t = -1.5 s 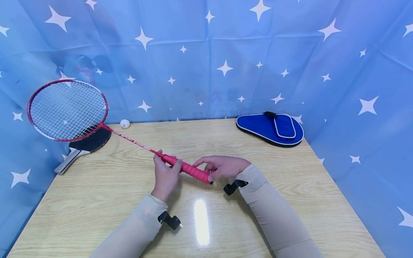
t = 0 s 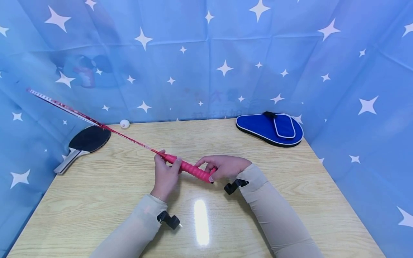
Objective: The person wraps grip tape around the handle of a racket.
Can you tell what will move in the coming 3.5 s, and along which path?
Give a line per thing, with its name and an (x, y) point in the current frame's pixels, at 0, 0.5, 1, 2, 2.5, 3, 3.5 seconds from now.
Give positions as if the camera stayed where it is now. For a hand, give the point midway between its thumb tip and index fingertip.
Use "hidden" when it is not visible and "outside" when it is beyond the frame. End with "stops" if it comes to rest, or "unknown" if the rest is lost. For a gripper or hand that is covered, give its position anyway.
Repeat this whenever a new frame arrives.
red badminton racket with pink grip tape: (127, 137) (125, 138) (126, 140) (128, 139) (128, 139) (130, 140) (133, 145)
right hand: (207, 175) (207, 175) (208, 173) (207, 170) (207, 170) (214, 164) (223, 156)

